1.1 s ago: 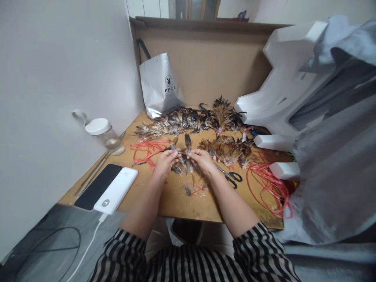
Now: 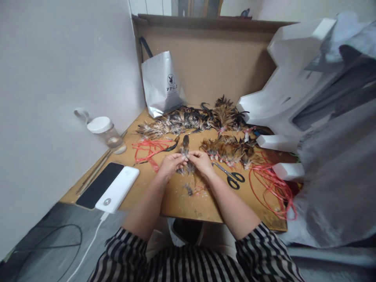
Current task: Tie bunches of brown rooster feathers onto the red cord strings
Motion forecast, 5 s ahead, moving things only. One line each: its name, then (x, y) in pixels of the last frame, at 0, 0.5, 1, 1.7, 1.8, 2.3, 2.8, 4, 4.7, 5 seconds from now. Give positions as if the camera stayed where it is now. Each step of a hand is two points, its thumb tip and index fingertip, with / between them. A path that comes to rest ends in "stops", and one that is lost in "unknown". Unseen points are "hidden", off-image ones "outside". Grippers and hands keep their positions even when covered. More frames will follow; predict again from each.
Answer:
small bunch of dark brown feathers: (186, 146) (187, 146) (187, 146) (182, 145) (179, 145) (181, 146) (163, 140) (177, 143) (185, 151) (178, 146)
single brown feather: hidden hidden hidden hidden hidden hidden hidden (197, 153) (197, 155) (193, 162)
left hand: (186, 158)/(186, 158) (186, 158)/(187, 158) (188, 160)/(188, 160) (185, 156)/(185, 157) (183, 156)/(184, 155) (184, 157)/(187, 156) (171, 149)/(171, 148) (181, 155)/(183, 155) (187, 161)/(188, 161) (182, 157)/(185, 155)
right hand: (187, 156)/(187, 155) (187, 154)/(189, 155) (187, 155)/(189, 156) (188, 154)/(187, 153) (186, 157)/(186, 154) (186, 158)/(186, 153) (196, 152)/(194, 152) (197, 157)/(199, 160) (197, 158)/(198, 159) (192, 166)/(194, 165)

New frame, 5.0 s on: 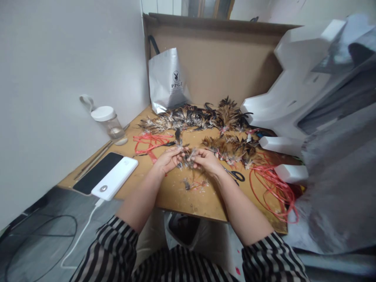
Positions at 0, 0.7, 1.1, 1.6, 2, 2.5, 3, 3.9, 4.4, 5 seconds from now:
small bunch of dark brown feathers: (179, 139) (187, 143) (184, 144) (188, 142) (188, 143) (189, 144) (193, 145) (168, 132) (167, 131) (181, 138)
single brown feather: (193, 154) (201, 149) (201, 150) (198, 149) (194, 144) hidden hidden hidden hidden hidden
left hand: (182, 150)/(185, 148) (185, 158)/(186, 159) (183, 161)/(189, 161) (187, 155)/(189, 155) (188, 156)/(190, 157) (189, 156)/(190, 157) (192, 159)/(192, 162) (174, 142)/(174, 144) (174, 143)/(175, 144) (185, 150)/(186, 150)
right hand: (191, 158)/(194, 158) (199, 153)/(200, 153) (199, 152)/(201, 153) (197, 152)/(199, 154) (194, 154)/(194, 153) (195, 153)/(199, 157) (191, 154)/(195, 157) (181, 148)/(187, 152) (187, 145)/(189, 148) (191, 143)/(191, 145)

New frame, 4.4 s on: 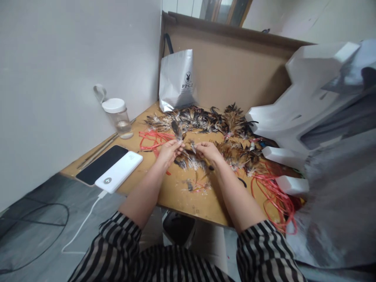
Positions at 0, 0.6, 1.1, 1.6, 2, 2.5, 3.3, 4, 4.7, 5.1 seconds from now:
small bunch of dark brown feathers: (177, 131) (189, 139) (189, 140) (189, 139) (186, 138) (187, 138) (192, 139) (171, 131) (178, 134) (189, 139)
left hand: (183, 143)/(182, 144) (193, 151)/(193, 152) (194, 152)/(193, 153) (193, 151)/(192, 154) (191, 149)/(190, 150) (191, 150)/(191, 150) (195, 154)/(194, 155) (181, 140)/(179, 143) (186, 145)/(184, 147) (193, 153)/(193, 153)
right hand: (194, 146)/(196, 149) (199, 145)/(198, 147) (196, 147)/(195, 148) (195, 148)/(195, 150) (196, 147)/(195, 149) (194, 148)/(194, 148) (194, 148)/(194, 151) (192, 154)/(191, 156) (196, 151)/(197, 151) (199, 146)/(200, 147)

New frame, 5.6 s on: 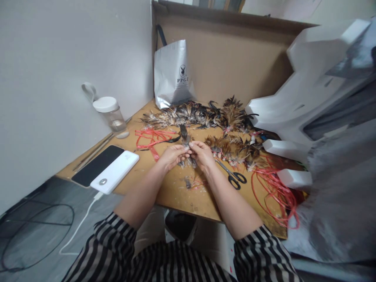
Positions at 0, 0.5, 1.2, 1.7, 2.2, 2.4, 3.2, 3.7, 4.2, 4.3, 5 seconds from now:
small bunch of dark brown feathers: (184, 136) (187, 134) (171, 131) (177, 132) (183, 135) (184, 136) (181, 133) (182, 134) (181, 136) (181, 136) (184, 136)
left hand: (189, 149)/(189, 151) (190, 149)/(189, 151) (178, 141)/(178, 142) (183, 144)/(183, 145) (187, 149)/(187, 149) (188, 149)/(188, 149) (186, 147)/(187, 146) (188, 147)/(187, 148) (187, 148)/(187, 149) (187, 148)/(187, 149) (189, 150)/(189, 151)
right hand: (190, 144)/(192, 145) (190, 145)/(191, 147) (184, 152)/(185, 154) (193, 143)/(195, 143) (192, 144)/(194, 143) (192, 143)/(197, 145) (189, 145)/(192, 148) stops

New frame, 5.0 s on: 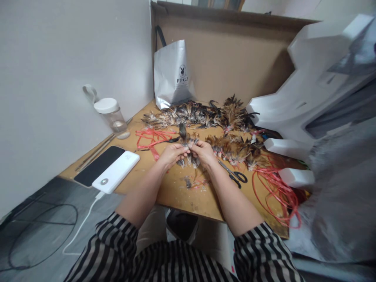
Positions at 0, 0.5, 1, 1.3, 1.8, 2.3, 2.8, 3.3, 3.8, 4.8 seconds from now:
small bunch of dark brown feathers: (184, 136) (182, 136) (182, 136) (183, 136) (183, 136) (188, 138) (188, 138) (180, 138) (177, 143) (176, 127)
left hand: (189, 149)/(188, 151) (187, 148)/(188, 149) (188, 148)/(188, 149) (189, 149)/(188, 150) (189, 149)/(188, 151) (193, 153)/(192, 155) (191, 152)/(191, 153) (184, 146)/(185, 146) (183, 151)/(184, 149) (181, 137)/(182, 139)
right hand: (189, 145)/(192, 147) (192, 141)/(193, 150) (190, 141)/(193, 151) (189, 141)/(192, 152) (188, 143)/(188, 149) (187, 147)/(193, 152) (189, 146)/(194, 152) (191, 146)/(191, 140) (185, 155)/(183, 145) (203, 149)/(200, 147)

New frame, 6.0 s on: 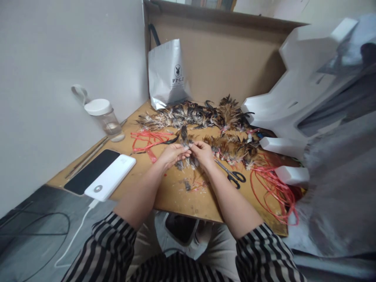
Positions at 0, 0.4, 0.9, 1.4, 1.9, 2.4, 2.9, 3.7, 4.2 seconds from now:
small bunch of dark brown feathers: (185, 138) (172, 131) (167, 129) (179, 136) (180, 137) (181, 136) (185, 137) (175, 132) (175, 132)
single brown feather: hidden hidden hidden hidden hidden hidden hidden (190, 156) (194, 144)
left hand: (189, 149)/(189, 151) (179, 140)/(179, 143) (175, 137)/(175, 139) (185, 147)/(186, 148) (184, 147)/(185, 147) (187, 148)/(188, 149) (188, 148)/(188, 152) (182, 142)/(181, 145) (182, 143)/(182, 145)
right hand: (190, 144)/(191, 148) (184, 152)/(184, 155) (181, 167)/(181, 169) (193, 143)/(195, 146) (190, 144)/(190, 146) (191, 145)/(192, 149) (191, 144)/(191, 148) (189, 158)/(193, 161) (194, 143)/(196, 147)

